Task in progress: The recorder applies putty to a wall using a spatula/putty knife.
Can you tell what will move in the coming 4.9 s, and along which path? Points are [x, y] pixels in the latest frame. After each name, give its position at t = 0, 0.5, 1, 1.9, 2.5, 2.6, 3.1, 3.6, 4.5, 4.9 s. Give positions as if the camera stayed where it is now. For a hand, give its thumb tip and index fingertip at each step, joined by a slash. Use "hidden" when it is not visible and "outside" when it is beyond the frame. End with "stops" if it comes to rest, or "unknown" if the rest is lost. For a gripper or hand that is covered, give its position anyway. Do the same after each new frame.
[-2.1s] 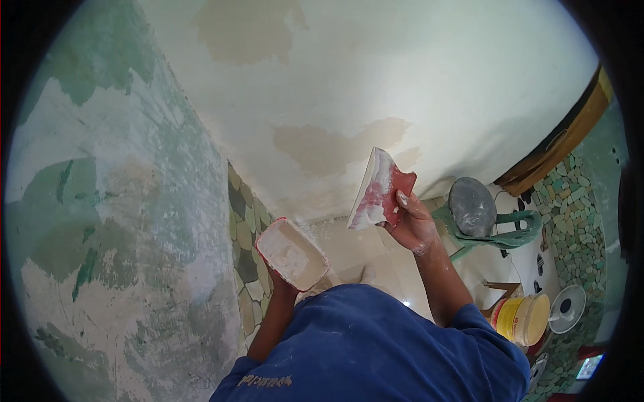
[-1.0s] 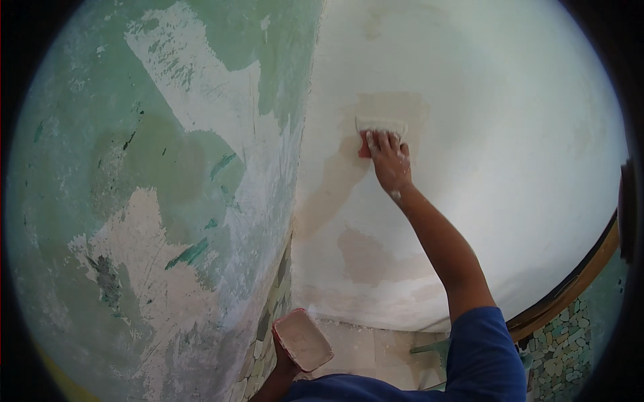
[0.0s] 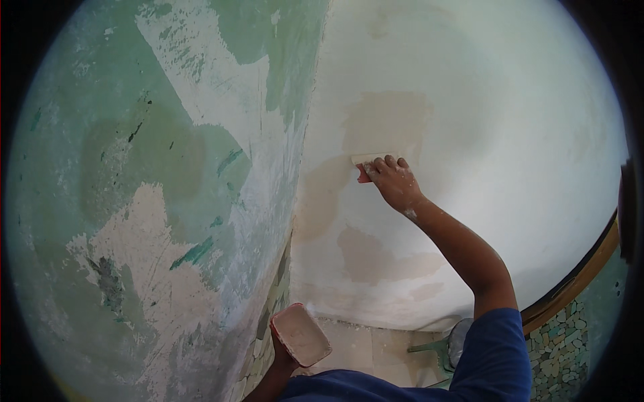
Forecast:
red putty spatula: [368, 166] [398, 136] [430, 285] [428, 400] [509, 344] [514, 343] [498, 325] [482, 324] stops
red rectangular putty tub: [301, 335] [301, 336] [310, 333] [403, 323] [457, 308] [459, 310] [449, 319] [455, 324] stops
left hand: [273, 321]/[298, 314] [273, 323]/[299, 316] [319, 323]/[318, 306] [405, 320]/[406, 310] [447, 290]/[458, 291] [448, 291]/[460, 293] [440, 299]/[453, 305] [444, 302]/[454, 307] [441, 306]/[454, 309] [443, 307]/[453, 308]
right hand: [382, 174]/[370, 159] [405, 157]/[394, 140] [400, 369]/[400, 363] [429, 400]/[427, 399] [512, 352]/[514, 346] [516, 353]/[520, 345] [498, 338]/[504, 328] [483, 335]/[485, 326] stops

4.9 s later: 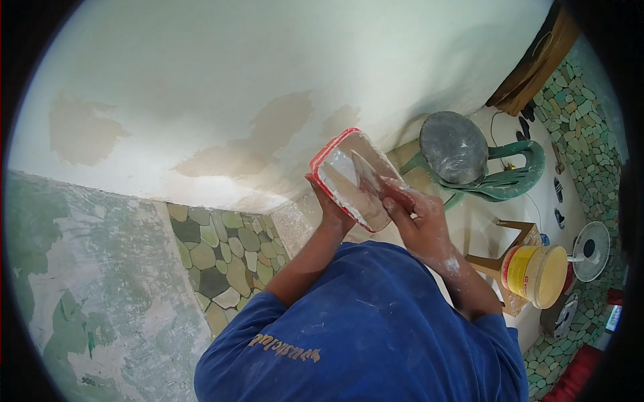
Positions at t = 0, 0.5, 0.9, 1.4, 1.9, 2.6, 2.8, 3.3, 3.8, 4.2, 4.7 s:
red putty spatula: [378, 182] [383, 176] [370, 182] [375, 190] [401, 162] [394, 164] [400, 156] [400, 157] [389, 161] [415, 174] [420, 173]
red rectangular putty tub: [356, 179] [356, 177] [358, 179] [355, 178] [366, 176] [370, 176] stops
left hand: [303, 175]/[342, 151] [304, 176]/[347, 151] [305, 176]/[345, 154] [304, 176]/[341, 154] [314, 172]/[349, 151] [323, 171]/[356, 154] stops
right hand: [393, 201]/[387, 182] [393, 199]/[389, 179] [392, 204]/[384, 185] [395, 210]/[386, 191] [420, 186]/[415, 162] [413, 186]/[404, 162] [417, 184]/[407, 158] [412, 185]/[403, 159] [410, 181]/[400, 159] [420, 181]/[409, 158] [422, 182]/[411, 158]

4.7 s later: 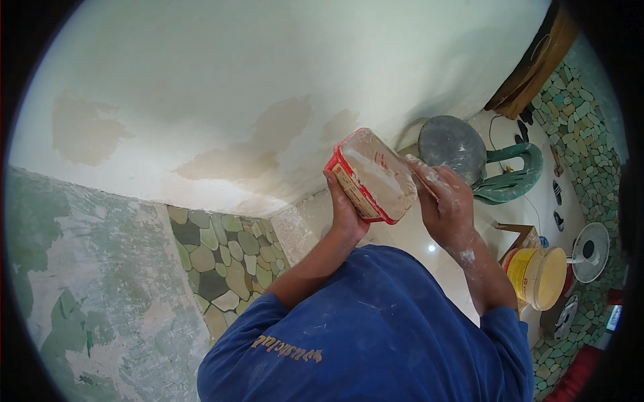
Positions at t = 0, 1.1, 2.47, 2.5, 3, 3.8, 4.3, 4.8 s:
red putty spatula: [418, 176] [410, 177] [409, 196] [412, 197] [399, 214] [412, 195] [402, 205] [397, 205]
red rectangular putty tub: [370, 176] [366, 180] [346, 187] [344, 188] [327, 193] [343, 197] [345, 195] [354, 191]
left hand: [323, 172]/[358, 158] [315, 180]/[348, 160] [315, 182]/[345, 163] [317, 182]/[349, 165] [328, 181]/[346, 169] [326, 191]/[349, 177] [301, 203]/[341, 176] [308, 199]/[344, 163]
right hand: [419, 184]/[408, 161] [416, 195]/[405, 174] [417, 218]/[414, 197] [417, 221]/[415, 200] [405, 235]/[402, 220] [419, 218]/[418, 202] [407, 226]/[403, 211] [409, 220]/[406, 206]

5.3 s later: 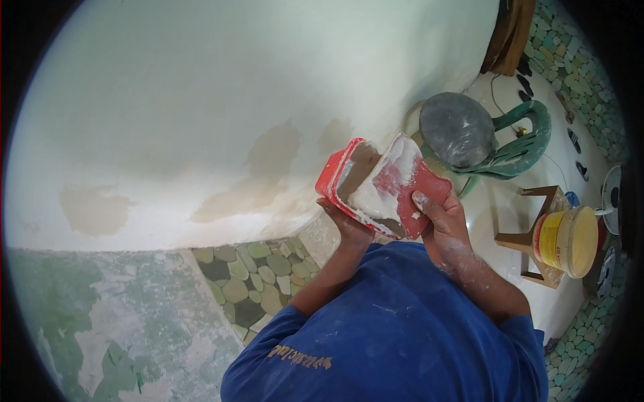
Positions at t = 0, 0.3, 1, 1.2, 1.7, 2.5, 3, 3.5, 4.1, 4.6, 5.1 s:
red putty spatula: [401, 188] [436, 135] [507, 117] [530, 122] [532, 151] [520, 131] [526, 132] [543, 156] [588, 277] [585, 343] hidden
red rectangular putty tub: [360, 187] [387, 144] [464, 111] [493, 117] [520, 138] [509, 119] [514, 119] [532, 139] [589, 259] [591, 329] hidden
left hand: [315, 203]/[343, 162] [343, 144]/[375, 121] [433, 93]/[457, 95] [468, 93]/[488, 98] [514, 129]/[522, 134] [499, 106]/[511, 107] [504, 105]/[518, 111] [523, 119]/[538, 132] [595, 236]/[596, 253] [599, 320]/[590, 338] unknown
right hand: [420, 192]/[418, 178] [451, 142]/[449, 133] [517, 126]/[515, 122] [533, 133]/[531, 131] [581, 152]/[577, 143] [577, 144]/[570, 135] [579, 150]/[573, 142] [581, 170]/[576, 161] unknown

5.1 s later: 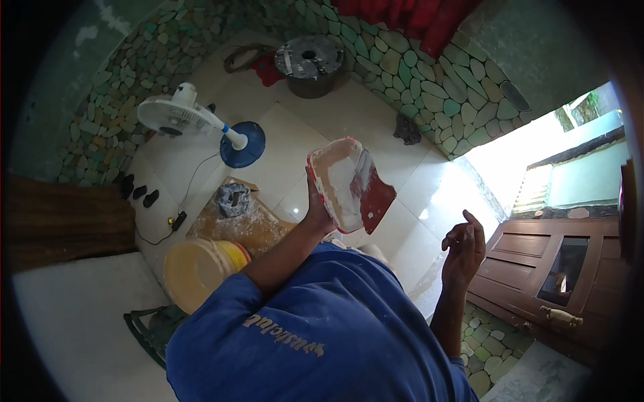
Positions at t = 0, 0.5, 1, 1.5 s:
red putty spatula: [371, 191] [368, 64] [275, 24] [213, 14]
red rectangular putty tub: [339, 185] [338, 85] [261, 43] [208, 32]
left hand: [309, 167]/[352, 161] [301, 81]/[328, 70] [230, 50]/[245, 40] [188, 40]/[199, 34]
right hand: [469, 229]/[463, 213] [391, 73]/[383, 65] [287, 20]/[284, 23] [221, 11]/[219, 13]

